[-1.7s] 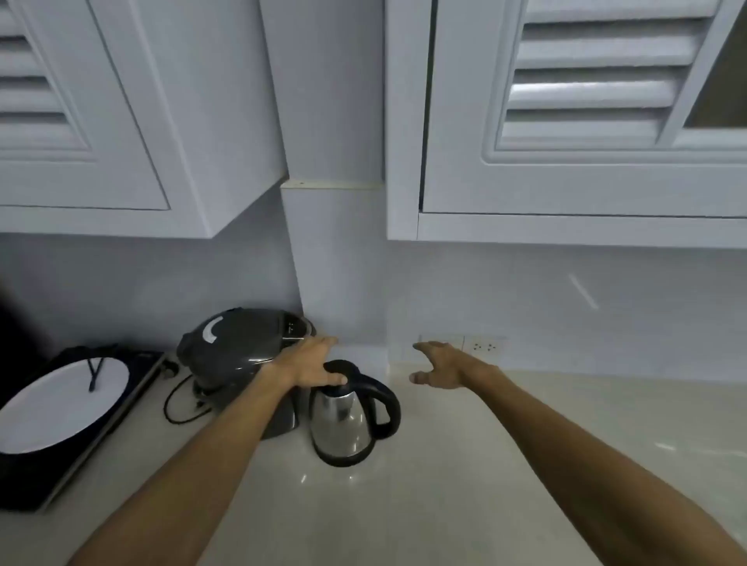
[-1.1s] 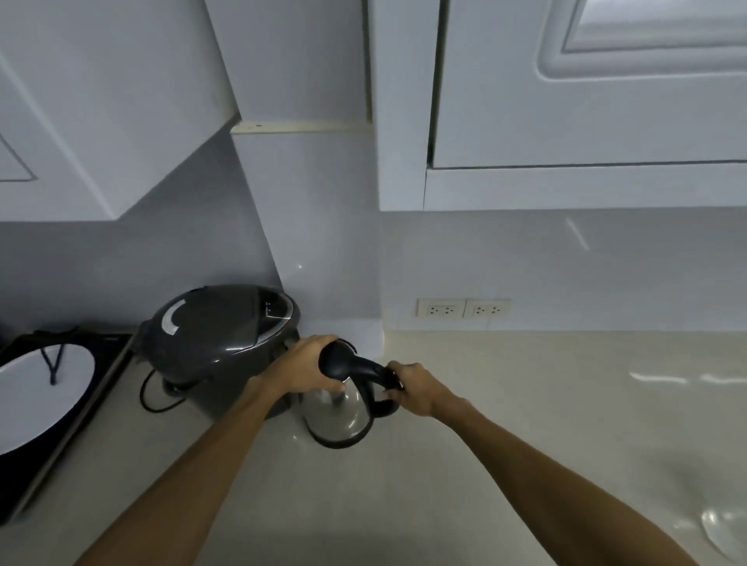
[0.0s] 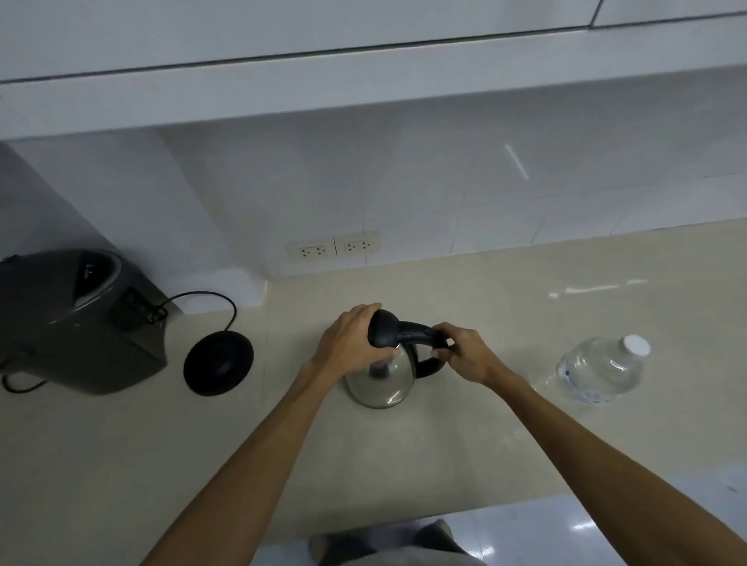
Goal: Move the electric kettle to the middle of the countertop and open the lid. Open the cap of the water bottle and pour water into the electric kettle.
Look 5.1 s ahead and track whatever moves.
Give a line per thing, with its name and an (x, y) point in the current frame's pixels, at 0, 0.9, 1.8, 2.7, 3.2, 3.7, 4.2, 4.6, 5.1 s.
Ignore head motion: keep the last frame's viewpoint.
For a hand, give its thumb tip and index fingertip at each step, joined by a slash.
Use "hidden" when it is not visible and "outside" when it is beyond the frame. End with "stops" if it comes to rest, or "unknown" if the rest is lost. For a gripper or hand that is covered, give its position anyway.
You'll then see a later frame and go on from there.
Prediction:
clear plastic water bottle: (593, 372) (593, 372) (593, 372) (580, 382) stops
small white bottle cap: (636, 345) (636, 345) (636, 345) (637, 343) (631, 343) (632, 337) (565, 469) (552, 468) (552, 468)
left hand: (396, 353)/(377, 304) (379, 370)/(372, 318) (380, 372)/(364, 319) (608, 395)/(596, 332) (616, 387)/(607, 336) (615, 385)/(605, 334) (611, 388)/(601, 336) (611, 397)/(590, 328) (578, 412)/(567, 372)
right hand: (439, 353)/(434, 339) (365, 334)/(374, 316) (447, 304)/(443, 287) (617, 338)/(637, 340) (642, 356)/(612, 339) (642, 351)/(621, 328) (571, 469)/(572, 454) (570, 443)/(578, 444) (572, 385)/(615, 352)

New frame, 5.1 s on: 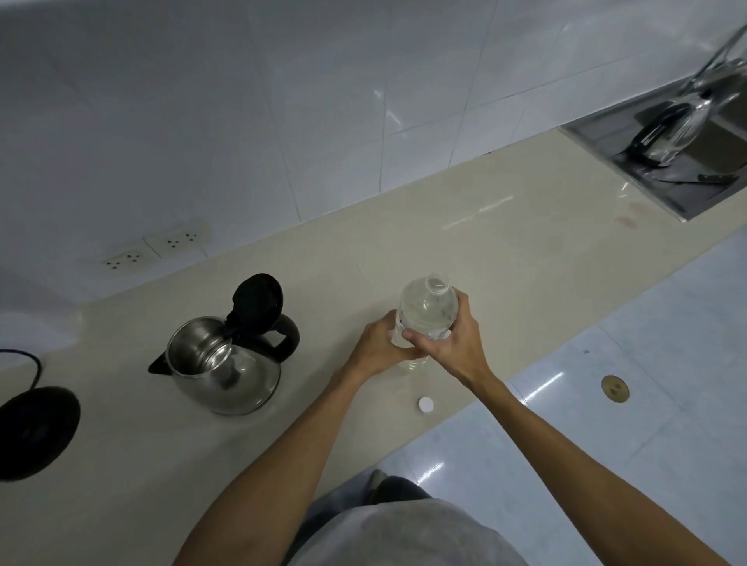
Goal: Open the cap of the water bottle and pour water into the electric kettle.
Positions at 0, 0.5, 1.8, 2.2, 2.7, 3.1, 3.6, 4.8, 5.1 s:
clear plastic water bottle: (425, 320) (362, 367) (222, 496) (229, 494) (226, 492) (226, 492) (223, 492) (224, 499) (226, 501)
left hand: (425, 351)/(413, 316) (367, 406)/(353, 369) (191, 494)/(211, 507) (195, 489)/(216, 502) (194, 486)/(209, 505) (194, 484)/(207, 508) (192, 483)/(206, 505) (194, 489)/(207, 513) (194, 491)/(209, 515)
right hand: (403, 332)/(437, 288) (337, 389)/(367, 330) (178, 420)/(210, 423) (177, 421)/(208, 428) (175, 418)/(207, 423) (177, 414)/(206, 422) (170, 413)/(202, 421) (175, 414)/(200, 429) (170, 418)/(200, 429)

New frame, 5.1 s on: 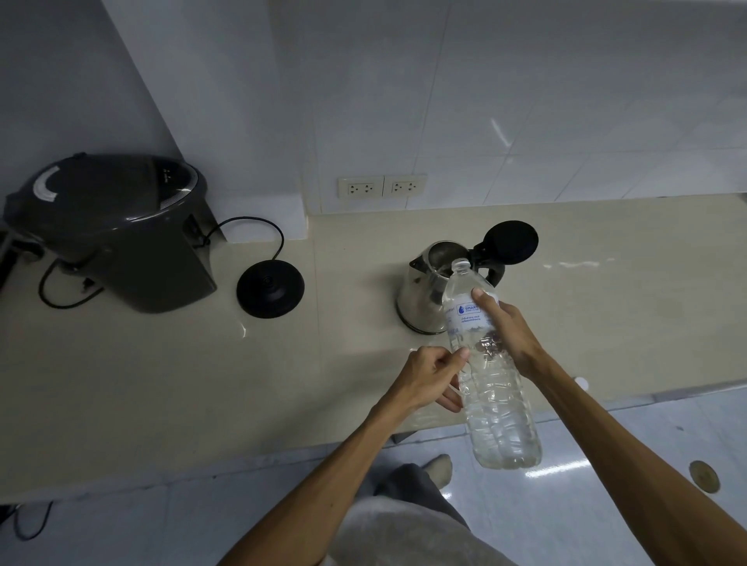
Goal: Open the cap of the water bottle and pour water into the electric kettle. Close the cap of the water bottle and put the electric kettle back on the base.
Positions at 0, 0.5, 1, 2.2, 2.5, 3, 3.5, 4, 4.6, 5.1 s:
clear plastic water bottle: (489, 365) (491, 367) (495, 366) (494, 362) (496, 361) (500, 345) (548, 313) (608, 300) (607, 306) (591, 313)
left hand: (466, 350)/(458, 374) (469, 352)/(461, 375) (469, 351)/(463, 375) (471, 348)/(465, 371) (472, 347)/(467, 370) (499, 359)/(477, 360) (533, 349)/(514, 327) (564, 327)/(574, 303) (569, 331)/(564, 307) (569, 330)/(556, 306)
right hand: (474, 290)/(463, 314) (476, 292)/(464, 316) (480, 291)/(467, 318) (476, 287)/(463, 318) (476, 288)/(464, 316) (484, 279)/(476, 300) (548, 288)/(558, 260) (610, 300)/(634, 272) (608, 311)/(627, 279) (575, 384)/(578, 370)

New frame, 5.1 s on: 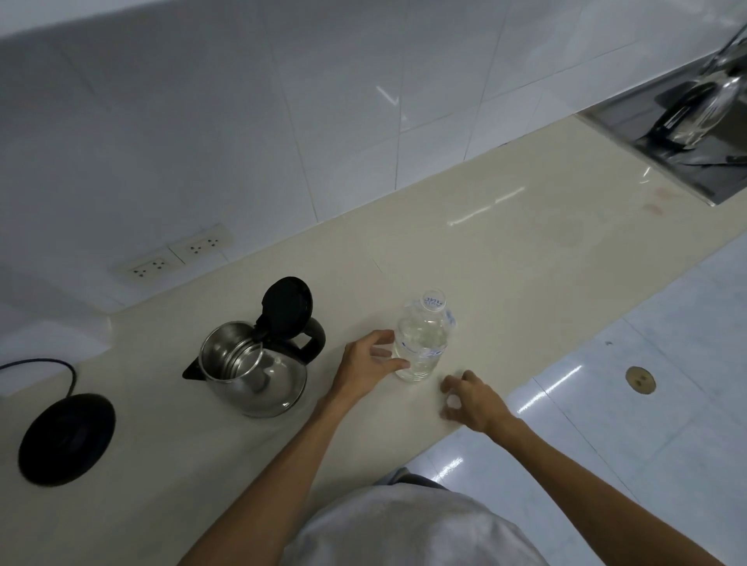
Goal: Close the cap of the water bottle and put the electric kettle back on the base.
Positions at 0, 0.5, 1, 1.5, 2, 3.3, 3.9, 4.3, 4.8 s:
clear plastic water bottle: (423, 338) (428, 338) (435, 340) (434, 340) (427, 339) (473, 320) stops
small white bottle cap: (453, 400) (466, 277) (431, 296) stops
left hand: (407, 365)/(393, 336) (437, 354)/(410, 291) (445, 335)/(429, 298) (444, 337)/(429, 301) (448, 334)/(432, 295) (226, 375)/(193, 331) (231, 392)/(208, 343) (230, 388)/(206, 341) (227, 385)/(206, 341)
right hand: (444, 411)/(447, 389) (462, 297)/(455, 271) (449, 299)/(422, 308) (462, 290)/(417, 305) (413, 306)/(435, 289) (259, 302)/(284, 282) (181, 377)/(191, 337) (193, 369)/(200, 339) (203, 368)/(208, 339)

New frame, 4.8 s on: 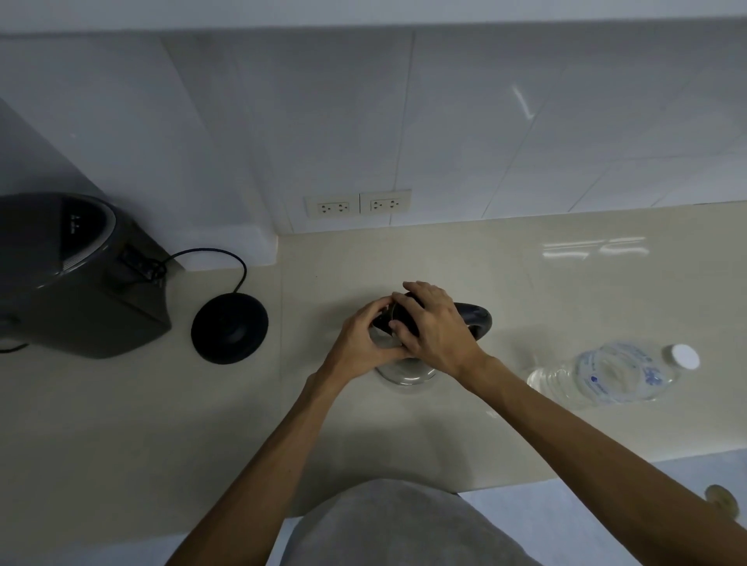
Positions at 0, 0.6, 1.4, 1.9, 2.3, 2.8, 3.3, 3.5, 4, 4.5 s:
steel electric kettle with black handle and lid: (407, 343) (420, 340) (391, 333) (252, 315) (198, 310) (196, 316) (200, 324) (200, 325) (198, 328) (202, 338)
left hand: (416, 349)/(399, 300) (435, 345)/(421, 279) (401, 352)/(389, 278) (255, 329)/(247, 256) (196, 324)/(196, 258) (191, 323)/(190, 256) (196, 328)/(192, 267) (196, 328)/(193, 267) (199, 323)/(183, 263) (211, 325)/(192, 274)
right hand: (397, 324)/(401, 298) (487, 289)/(476, 292) (454, 286)/(436, 303) (307, 264)/(311, 284) (250, 262)/(261, 283) (245, 264)/(257, 285) (255, 271)/(264, 292) (259, 284)/(268, 269) (254, 316)/(244, 278) (249, 322)/(261, 281)

